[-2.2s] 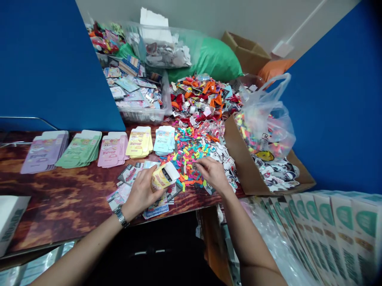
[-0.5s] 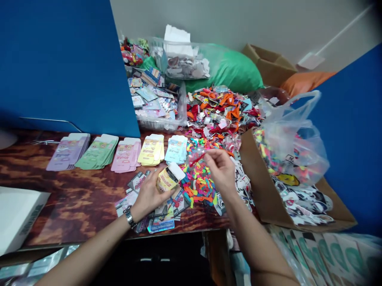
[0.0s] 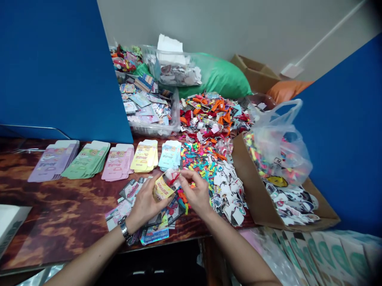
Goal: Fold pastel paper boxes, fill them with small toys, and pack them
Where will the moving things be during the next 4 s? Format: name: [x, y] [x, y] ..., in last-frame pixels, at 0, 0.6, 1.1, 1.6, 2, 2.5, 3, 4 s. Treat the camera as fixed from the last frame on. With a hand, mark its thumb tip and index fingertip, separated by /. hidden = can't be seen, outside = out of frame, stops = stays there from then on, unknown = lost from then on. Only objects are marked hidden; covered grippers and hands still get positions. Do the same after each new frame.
yellow paper packet: [164, 187] [166, 182] [162, 184] [157, 190] [154, 194] [151, 200] [152, 203] [117, 213]
small wrapped trinket: hidden hidden [201, 129] [163, 175] [158, 181] hidden hidden hidden
left hand: [170, 195]/[162, 173] [169, 192]/[162, 170] [166, 193]/[159, 171] [162, 197]/[153, 175] [163, 200]/[152, 178] [160, 205]/[155, 179] [162, 207]/[152, 178] [132, 213]/[114, 185]
right hand: [181, 177]/[179, 174] [197, 133]/[198, 131] [204, 132]/[201, 133] [173, 176]/[167, 178] [162, 180]/[156, 180] [166, 195]/[157, 192] [161, 194]/[160, 187] [128, 210]/[113, 192]

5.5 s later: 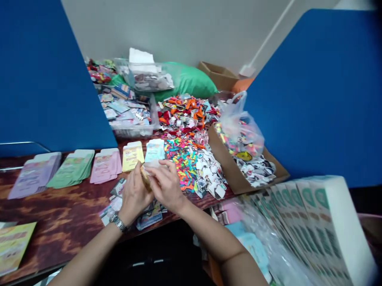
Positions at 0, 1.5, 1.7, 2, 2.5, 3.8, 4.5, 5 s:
yellow paper packet: [146, 177] [147, 206] [143, 201] [148, 193] [145, 188] [119, 183] [125, 183] [142, 188]
right hand: [150, 177]/[143, 170] [160, 214]/[159, 192] [157, 201]/[153, 189] [152, 184]/[150, 181] [151, 184]/[144, 173] [140, 178]/[136, 166] [163, 177]/[161, 178] [153, 183]/[144, 179]

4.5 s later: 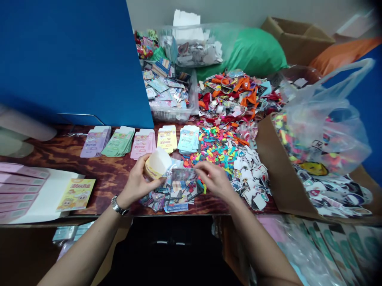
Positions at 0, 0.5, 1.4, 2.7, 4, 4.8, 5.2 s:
yellow paper packet: [157, 165] [174, 174] [182, 176] [183, 179] [188, 175] stops
small printed sticker: hidden hidden [238, 180] [215, 175] hidden hidden hidden
left hand: [163, 177]/[154, 155] [176, 180]/[173, 162] [182, 184]/[180, 163] [183, 187]/[181, 166] [183, 183]/[184, 162] [187, 186]/[186, 162] [188, 185]/[184, 161]
right hand: [196, 170]/[193, 170] [186, 176]/[178, 169] [236, 186]/[236, 179] [220, 173]/[216, 170] [207, 171]/[208, 175] [197, 176]/[195, 177] [202, 178]/[194, 168]

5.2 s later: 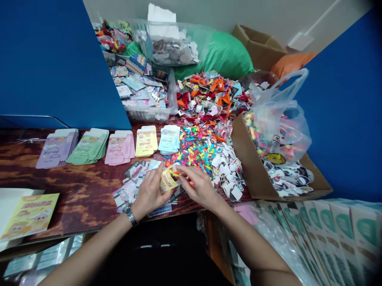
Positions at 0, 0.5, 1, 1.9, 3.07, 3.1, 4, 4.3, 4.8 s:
yellow paper packet: [169, 179] [172, 183] [171, 182] [170, 182] [164, 179] [164, 179] [161, 185] [160, 184] [155, 186]
orange and yellow small toys: [175, 172] hidden hidden [175, 178] [167, 175] [167, 175] [165, 180] [163, 180] [158, 181]
red toy in clear wrapper: hidden hidden hidden hidden [222, 133] [222, 132] [203, 148] [193, 153] [172, 174]
left hand: [169, 186]/[165, 163] [170, 190]/[171, 167] [170, 189]/[170, 167] [168, 189]/[167, 167] [164, 187]/[159, 165] [164, 187]/[159, 165] [163, 192]/[156, 170] [162, 192]/[154, 170] [160, 192]/[151, 172]
right hand: [182, 178]/[174, 170] [178, 177]/[175, 174] [179, 183]/[174, 181] [183, 179]/[176, 173] [220, 133]/[222, 128] [221, 133]/[222, 128] [201, 149]/[202, 145] [195, 155]/[194, 153] [177, 177]/[179, 175]

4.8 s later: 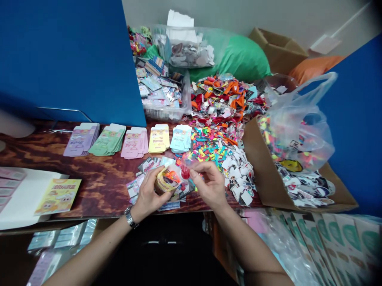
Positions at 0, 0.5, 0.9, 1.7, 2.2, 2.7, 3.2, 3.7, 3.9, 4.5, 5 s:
yellow paper packet: [167, 180] [167, 180] [167, 180] [172, 175] stops
red toy in clear wrapper: [186, 170] [173, 177] [171, 176] hidden hidden hidden hidden hidden hidden hidden hidden
left hand: [171, 187]/[164, 167] [171, 186]/[165, 168] [171, 186]/[166, 168] [173, 182]/[170, 164] [172, 181]/[167, 163] [174, 180]/[169, 162] [173, 181]/[169, 162] [174, 182]/[169, 163] [173, 182]/[169, 163] [174, 181]/[170, 163] [172, 179]/[168, 161]
right hand: [191, 173]/[193, 171] [181, 180]/[177, 177] [176, 181]/[171, 175] [179, 180]/[174, 176] [239, 143]/[239, 135] [236, 136]/[235, 131] [231, 136]/[231, 138] [226, 139]/[224, 134] [228, 137]/[226, 134] [221, 123]/[219, 121] [208, 122]/[207, 121]

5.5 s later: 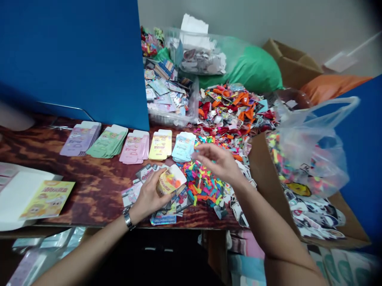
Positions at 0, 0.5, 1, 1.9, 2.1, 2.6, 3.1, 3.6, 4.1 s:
yellow paper packet: [170, 181] [164, 189] [165, 196] stops
left hand: [173, 190]/[166, 169] [168, 195]/[163, 174] [170, 203]/[167, 181] [168, 202]/[161, 175] [167, 201]/[160, 174] [167, 202]/[160, 175] [167, 203]/[157, 175] [168, 203]/[159, 174] [166, 203]/[162, 177]
right hand: [199, 155]/[195, 150] [174, 190]/[168, 189] [178, 195]/[169, 187] [178, 191]/[172, 180] [175, 196]/[165, 187] [169, 192]/[167, 186] [172, 196]/[163, 191] [174, 198]/[169, 185] [173, 199]/[173, 180]

